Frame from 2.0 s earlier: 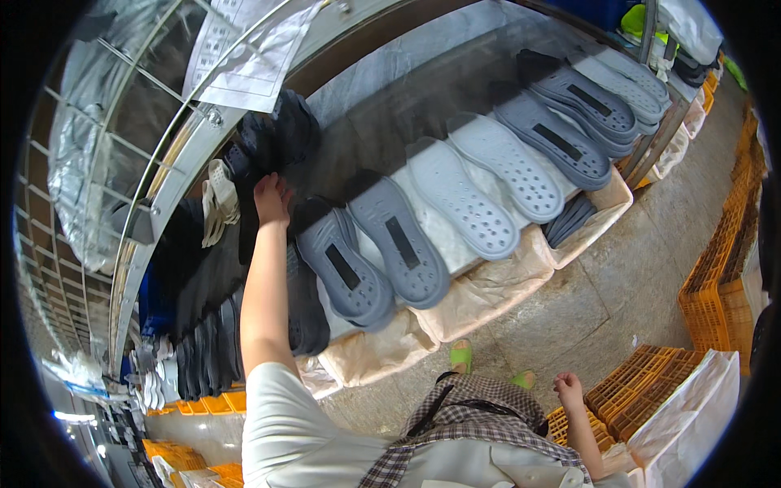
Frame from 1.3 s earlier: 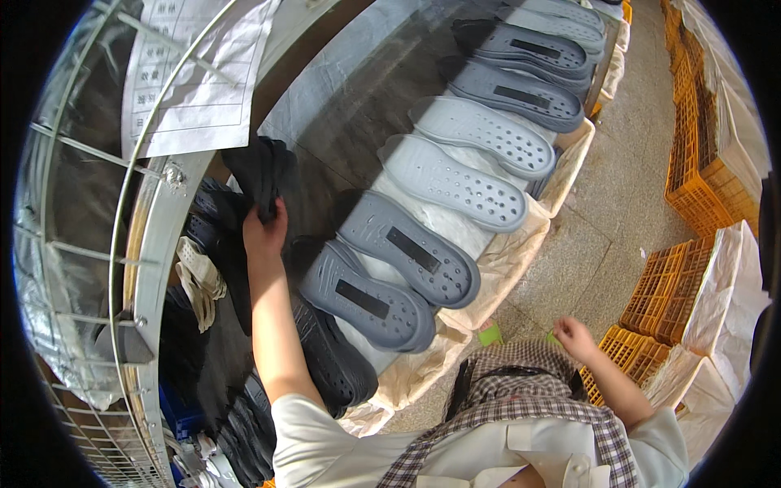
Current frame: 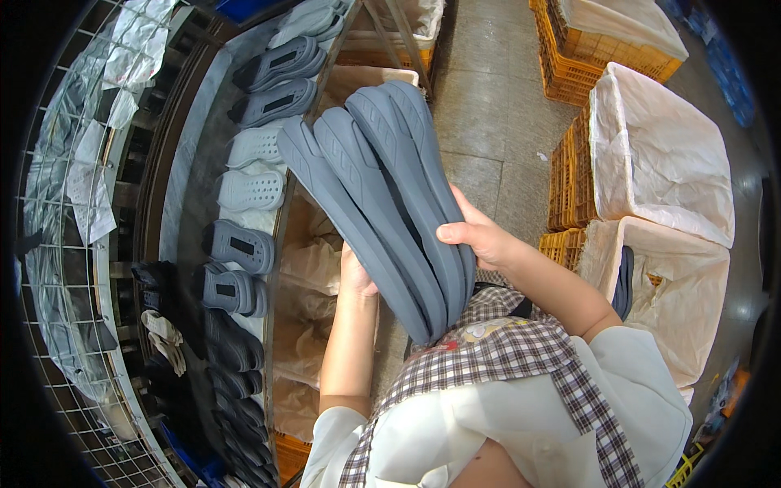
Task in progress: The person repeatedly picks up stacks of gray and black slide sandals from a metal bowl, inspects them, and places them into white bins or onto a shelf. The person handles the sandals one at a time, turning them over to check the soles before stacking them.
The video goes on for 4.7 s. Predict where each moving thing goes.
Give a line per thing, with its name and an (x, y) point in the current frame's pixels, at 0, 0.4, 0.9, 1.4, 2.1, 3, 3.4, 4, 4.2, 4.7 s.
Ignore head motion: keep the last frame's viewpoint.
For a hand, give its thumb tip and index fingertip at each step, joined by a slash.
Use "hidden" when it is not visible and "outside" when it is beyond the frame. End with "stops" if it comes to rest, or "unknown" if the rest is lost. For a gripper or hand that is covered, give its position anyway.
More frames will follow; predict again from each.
stack of gray sandal soles: (384, 207) (389, 201) (378, 188) (398, 228) (412, 228) (407, 244) (411, 254) (405, 254) (404, 250) (393, 244)
left hand: (374, 218)/(385, 203) (384, 234)/(373, 202) (380, 232)/(383, 213) (362, 246)/(369, 226) (378, 232)/(326, 201) (367, 230)/(361, 211) (386, 238)/(394, 225) (375, 235)/(380, 224) (374, 235)/(375, 226) (336, 250)/(317, 250)
right hand: (439, 229)/(425, 179) (446, 238)/(430, 183) (442, 245)/(426, 172) (451, 198)/(418, 183) (464, 196)/(442, 192) (461, 240)/(430, 206) (473, 241)/(434, 209) (458, 250)/(427, 210) (440, 244)/(424, 210) (402, 227)/(391, 224)

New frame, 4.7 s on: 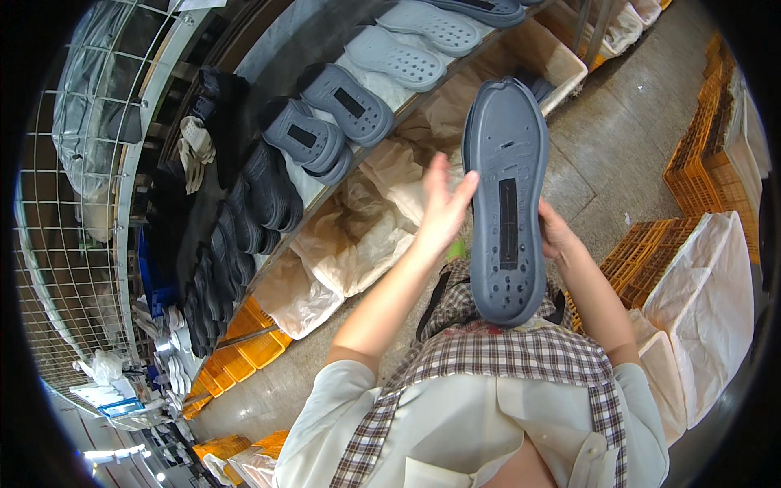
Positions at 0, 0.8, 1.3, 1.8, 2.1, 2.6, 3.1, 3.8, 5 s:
stack of gray sandal soles: (505, 201) (494, 193) (534, 182) (537, 284) (484, 318) (395, 361) (347, 472) outside outside
gray sandal sole with black strip: (300, 134) (364, 116) (515, 181) (518, 287) (471, 331) (398, 369) (337, 482) hidden hidden
left hand: (467, 170)/(436, 156) (391, 248)/(377, 229) (515, 327)/(517, 298) (446, 263)/(460, 193) (375, 355)/(402, 295) (352, 406)/(341, 376) outside outside outside
right hand: (533, 195)/(513, 183) (524, 186)/(501, 171) (554, 178)/(533, 160) (526, 260)/(495, 243) (463, 309)/(448, 299) (361, 362)/(372, 353) (328, 329)/(334, 324) (361, 350)/(363, 340) (408, 291)/(407, 282)

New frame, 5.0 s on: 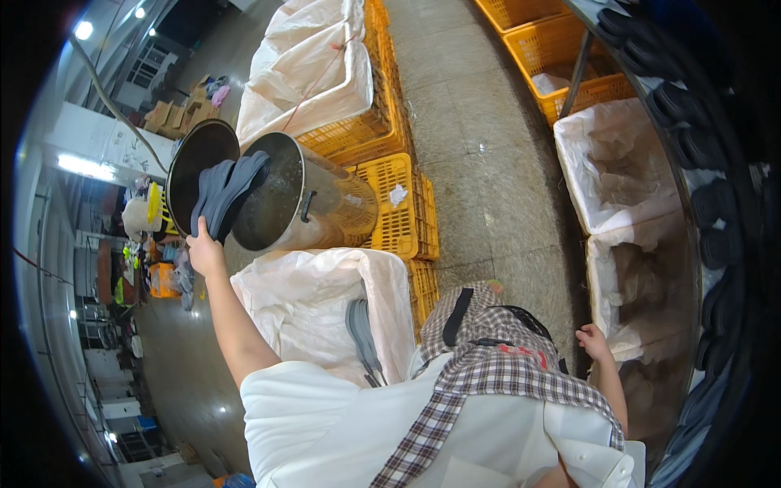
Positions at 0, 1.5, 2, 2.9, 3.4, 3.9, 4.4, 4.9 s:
stack of gray sandal soles: (226, 193) (641, 381) (625, 461) (621, 427) (615, 423) (619, 414) (614, 453) (614, 453)
left hand: (209, 241)/(201, 217) (642, 369)/(638, 368) (642, 455)/(644, 459) (617, 454)/(629, 448) (614, 434)/(624, 438) (613, 435)/(617, 439) (583, 463)/(588, 468) (673, 457)/(675, 454)
right hand: (576, 333)/(580, 330) (476, 423)/(473, 423) (470, 417)/(465, 413) (518, 402)/(518, 401) (516, 398)/(515, 397) (509, 395)/(508, 393) (516, 413)/(514, 411) (479, 438)/(475, 437)

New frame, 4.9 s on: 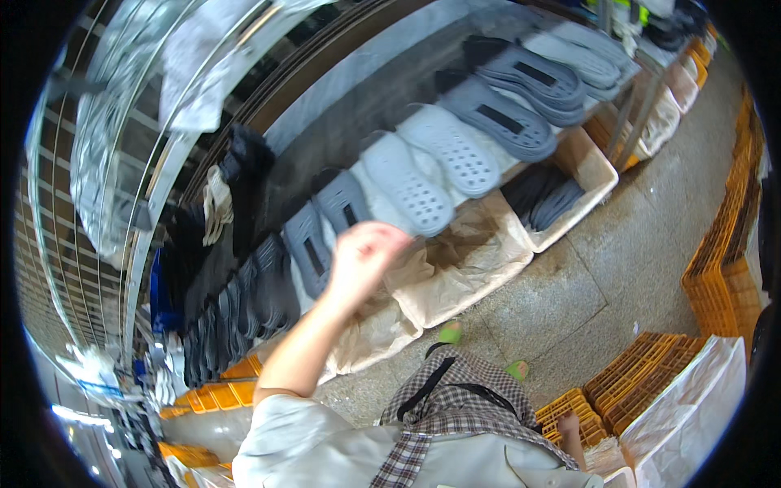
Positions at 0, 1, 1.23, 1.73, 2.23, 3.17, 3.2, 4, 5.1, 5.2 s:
stack of black sandal soles: (248, 155) (239, 149) (218, 163) (261, 418) outside outside outside outside stops
left hand: (397, 246)/(397, 234) (235, 156)/(244, 153) (216, 193)/(225, 184) (234, 405)/(266, 407) (286, 463)/(313, 457) (302, 461)/(311, 441) (303, 462)/(311, 442) (293, 460)/(318, 457) (309, 456)/(332, 457) (310, 457)/(333, 457)
right hand: (560, 415)/(563, 415) (435, 428)/(443, 424) (430, 410)/(440, 406) outside/(352, 433) outside outside/(336, 473) (314, 487)/(337, 473) outside outside/(353, 487) outside/(358, 487)

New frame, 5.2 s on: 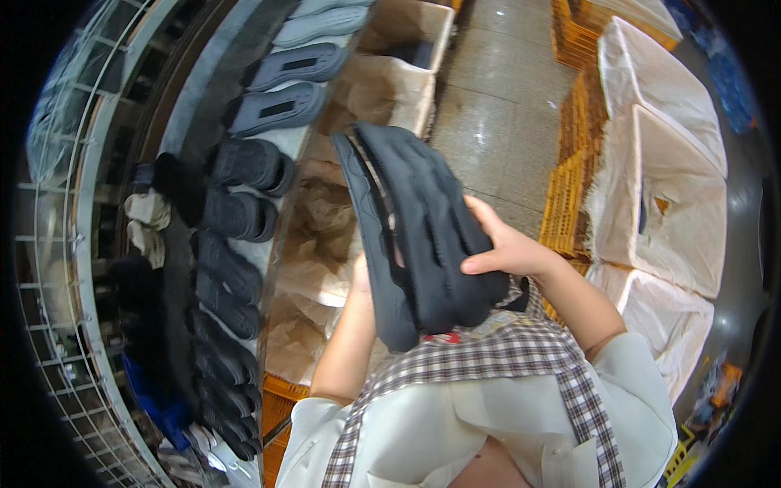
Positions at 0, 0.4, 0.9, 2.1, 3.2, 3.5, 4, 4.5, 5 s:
stack of black sandal soles: (417, 232) (429, 220) (432, 206) (454, 339) (587, 466) (576, 464) (571, 462) outside outside
black sandal sole: (248, 162) (248, 162) (250, 160) (459, 333) hidden hidden hidden hidden hidden
left hand: (389, 220)/(409, 208) (412, 209)/(388, 182) (278, 173)/(258, 161) (425, 397)/(399, 356) (607, 460)/(608, 476) (595, 458)/(585, 474) (584, 457)/(573, 471) (616, 470)/outside outside
right hand: (466, 265)/(460, 199) (466, 221)/(440, 197) (442, 195)/(423, 206) (424, 340)/(426, 336) (386, 337)/(388, 330) (379, 317)/(380, 310) (402, 299)/(403, 292) (417, 262)/(415, 255) (427, 229)/(428, 226)

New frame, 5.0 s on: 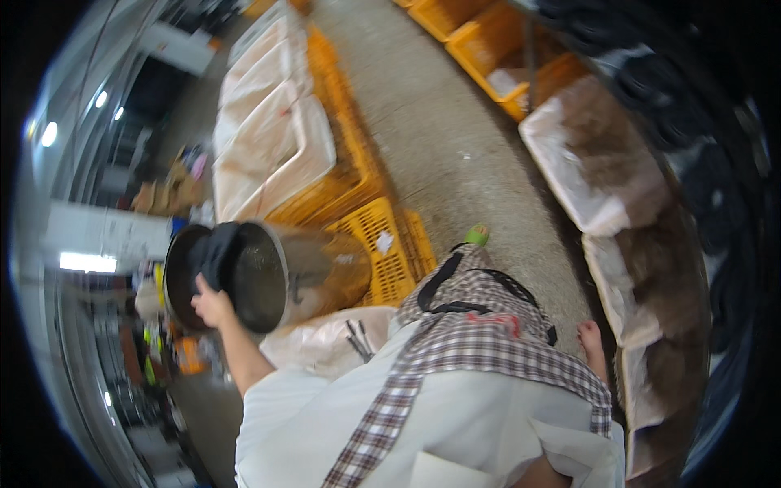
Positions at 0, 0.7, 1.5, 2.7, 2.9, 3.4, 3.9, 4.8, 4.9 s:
stack of black sandal soles: (217, 256) (593, 146) (661, 359) (643, 352) (643, 352) (643, 352) hidden hidden hidden
left hand: (217, 293)/(198, 276) (565, 139)/(562, 148) (663, 346)/(675, 347) (631, 359)/(643, 362) (634, 385)/(637, 394) unknown
right hand: (578, 326)/(579, 326) (519, 369)/(516, 372) (471, 355)/(468, 353) (500, 351)/(499, 348) (505, 365)/(503, 364) (520, 375)/(517, 374) (568, 354)/(566, 354) (559, 352)/(554, 354) (579, 355)/(575, 358)

